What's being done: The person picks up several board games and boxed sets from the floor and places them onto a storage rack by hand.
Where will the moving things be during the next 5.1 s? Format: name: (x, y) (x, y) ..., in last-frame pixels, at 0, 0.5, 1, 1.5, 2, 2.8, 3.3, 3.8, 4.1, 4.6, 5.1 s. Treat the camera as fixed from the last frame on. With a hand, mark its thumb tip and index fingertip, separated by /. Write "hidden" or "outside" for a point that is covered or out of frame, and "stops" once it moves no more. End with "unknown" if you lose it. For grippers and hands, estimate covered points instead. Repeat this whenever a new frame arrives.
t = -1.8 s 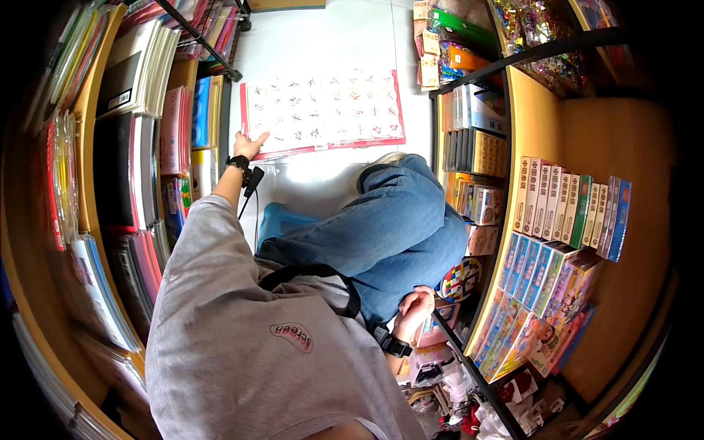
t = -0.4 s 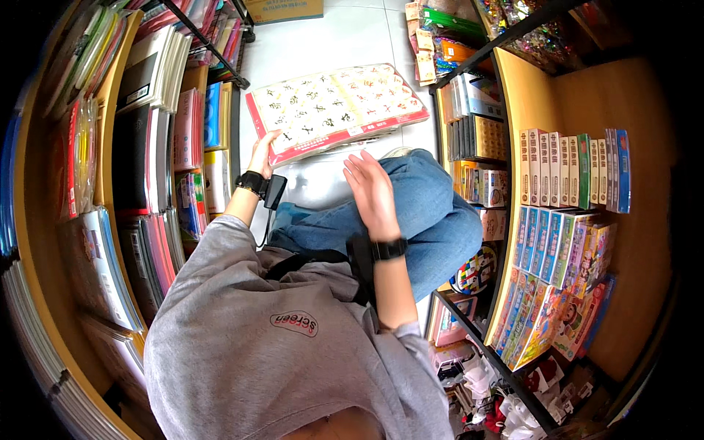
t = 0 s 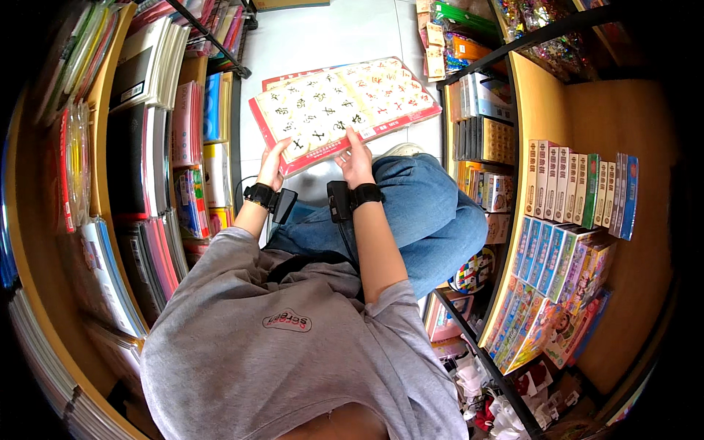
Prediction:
large red-edged Chinese chess set with white pieces: (345, 108) (334, 86) (359, 80) (361, 81) (365, 83) (386, 77) (458, 79) (462, 85) (471, 78) (500, 83) (515, 85)
left hand: (289, 139)/(292, 132) (273, 140)/(265, 121) (281, 146)/(272, 123) (299, 148)/(279, 112) (309, 152)/(286, 114) (308, 127)/(299, 104) (390, 107)/(385, 86) (394, 96)/(390, 80) (405, 75)/(401, 64) (451, 73)/(431, 51) (478, 83)/(459, 57)
right hand: (349, 129)/(347, 133) (336, 126)/(340, 114) (355, 139)/(368, 117) (364, 137)/(364, 114) (371, 136)/(363, 114) (388, 136)/(397, 113) (466, 132)/(465, 116) (461, 130)/(461, 118) (460, 137)/(462, 124) (450, 261)/(449, 258) (454, 260)/(454, 259)

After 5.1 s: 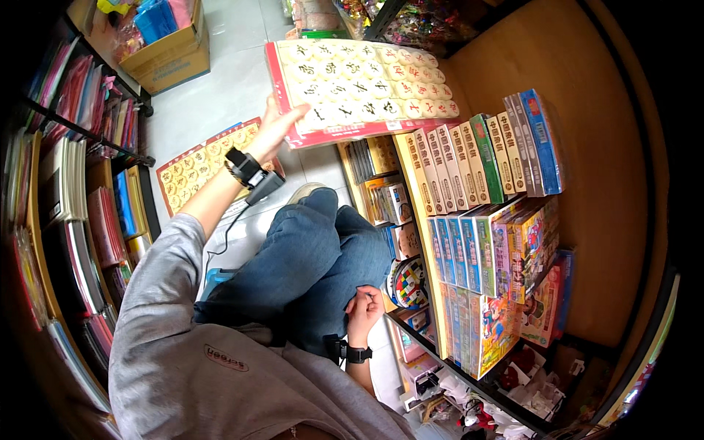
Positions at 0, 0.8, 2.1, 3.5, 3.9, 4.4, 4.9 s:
large red-edged Chinese chess set with white pieces: (367, 86) (396, 90) (412, 84) stops
Chinese chess set with yellow side and red border: (211, 167) (211, 167) (224, 176) (178, 113) (274, 100) (309, 96) (321, 87)
left hand: (309, 107)/(291, 88) (352, 109)/(332, 95) (187, 232)/(176, 225) (99, 208)/(109, 182) (190, 145)/(202, 135) (219, 127)/(233, 118) (236, 115)/(249, 112)
right hand: (361, 290)/(360, 289) (367, 297)/(366, 296) (379, 294)/(376, 294) (361, 290)/(357, 289) (364, 292)/(361, 292) (370, 297)/(367, 297) (371, 298)/(369, 298)

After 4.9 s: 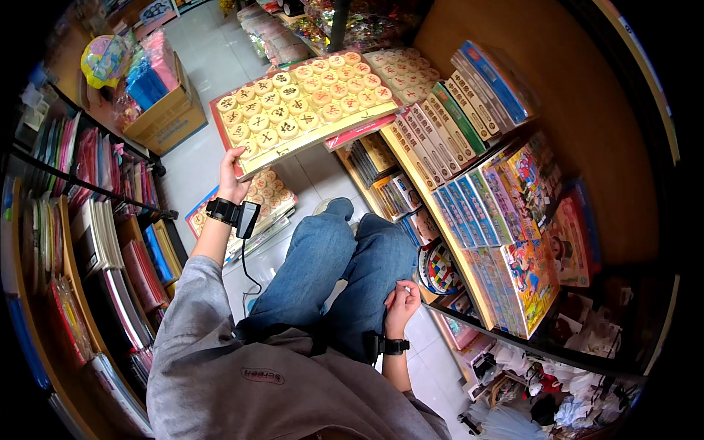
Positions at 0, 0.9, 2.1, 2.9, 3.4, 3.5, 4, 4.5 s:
Chinese chess set with yellow side and red border: (305, 107) (353, 95) (384, 82) stops
Chinese chess set with pale side and wooden pieces: (255, 203) (255, 203) (255, 203) (255, 203) (255, 203) (237, 211) (239, 213) (244, 215)
left hand: (241, 148)/(252, 143) (316, 125)/(283, 111) (359, 128)/(346, 95) (368, 120)/(351, 99) (230, 244)/(208, 249) (227, 246)/(218, 257) (227, 249)/(220, 266) (239, 262)/(234, 272)
right hand: (401, 283)/(399, 284) (399, 283)/(398, 281) (404, 283)/(402, 282) (403, 281)/(400, 279) (418, 282)/(416, 282) stops

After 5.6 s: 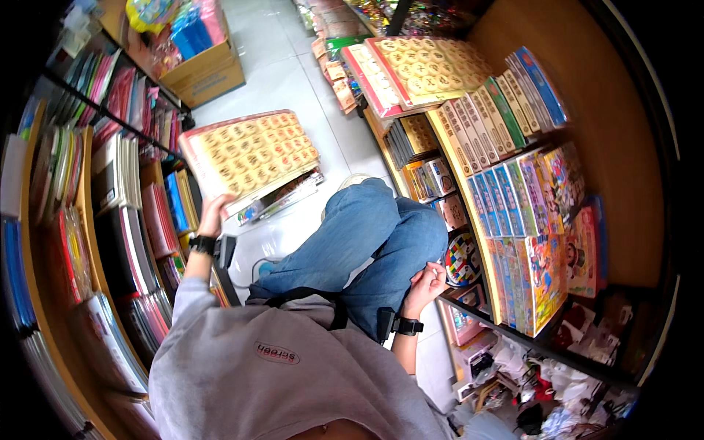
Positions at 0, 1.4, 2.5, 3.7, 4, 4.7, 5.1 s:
Chinese chess set with pale side and wooden pieces: (251, 156) (395, 63) (437, 63) (439, 61) (439, 62) (447, 60) (447, 60)
blue Monopoly-style board game box: (275, 198) (275, 198) (275, 198) (275, 198) (275, 198) (275, 198) (250, 159)
left hand: (228, 200)/(232, 196) (350, 87)/(358, 88) (424, 74)/(390, 45) (429, 75)/(417, 56) (427, 74)/(417, 55) (269, 174)/(261, 168) (254, 216)/(246, 228)
right hand: (431, 267)/(430, 265) (425, 263)/(424, 264) (433, 270)/(431, 268) (427, 267)/(424, 265) (429, 270)/(426, 267) (439, 269)/(438, 265) (460, 277)/(456, 277)

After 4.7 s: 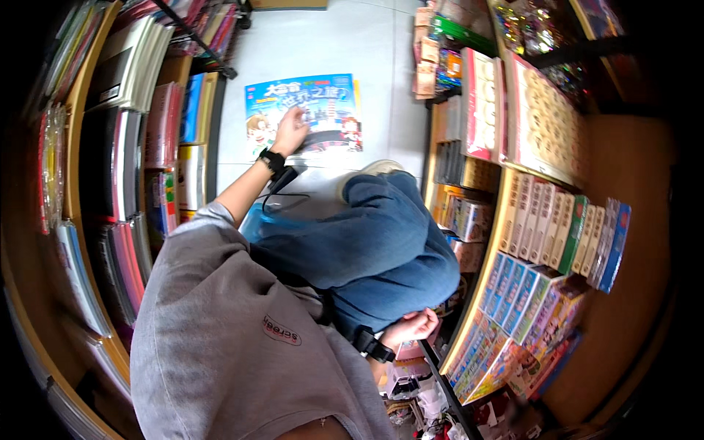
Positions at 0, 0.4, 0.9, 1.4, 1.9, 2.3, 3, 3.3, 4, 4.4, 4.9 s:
blue Monopoly-style board game box: (303, 113) (301, 120) (303, 117) (298, 104) (376, 42) (489, 109) (494, 114) (497, 110) (525, 111) (555, 127) (562, 129)
left hand: (309, 125)/(304, 113) (270, 152)/(256, 158) (264, 145)/(260, 147) (245, 143)/(246, 131) (261, 150)/(276, 120) (423, 164)/(426, 130) (437, 172)/(442, 144) (430, 154)/(433, 124) (483, 121)/(460, 58) (531, 140)/(533, 90) (544, 147)/(550, 120)
right hand: (427, 312)/(428, 308) (438, 325)/(435, 322) (438, 308)/(434, 306) (393, 267)/(387, 258) (408, 171)/(441, 139) (497, 180)/(511, 164) (512, 192)/(530, 190) (507, 185)/(527, 188) (532, 176)/(539, 179) (447, 260)/(451, 250) (419, 293)/(420, 289)

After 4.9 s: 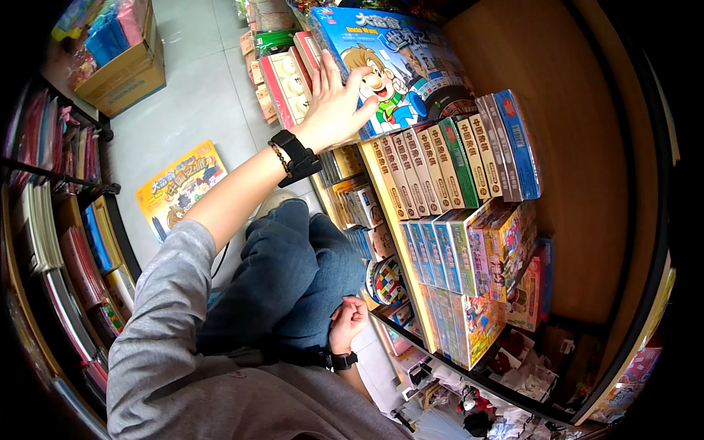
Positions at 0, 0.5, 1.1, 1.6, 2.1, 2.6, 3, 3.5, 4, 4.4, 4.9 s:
blue Monopoly-style board game box: (394, 68) (395, 67) (397, 67) (412, 59) stops
yellow Monopoly-style board game box: (181, 188) (181, 188) (181, 188) (181, 188) (181, 188) (183, 190) (168, 188) (100, 116) (268, 79) (296, 84) (299, 92)
left hand: (374, 99)/(368, 69) (365, 96)/(371, 80) (377, 97)/(376, 75) (233, 167)/(228, 151) (181, 242)/(168, 252) (176, 234)/(168, 251) (170, 215)/(169, 211) (70, 217)/(77, 195) (183, 183)/(192, 153) (225, 182)/(231, 153) (220, 166)/(232, 149)
right hand: (347, 302)/(344, 299) (350, 303)/(348, 302) (351, 304)/(349, 302) (360, 303)/(356, 302) (392, 317)/(389, 317) (382, 300)/(378, 300) (350, 287)/(346, 288) (348, 293)/(346, 294) (347, 297)/(346, 297) stops

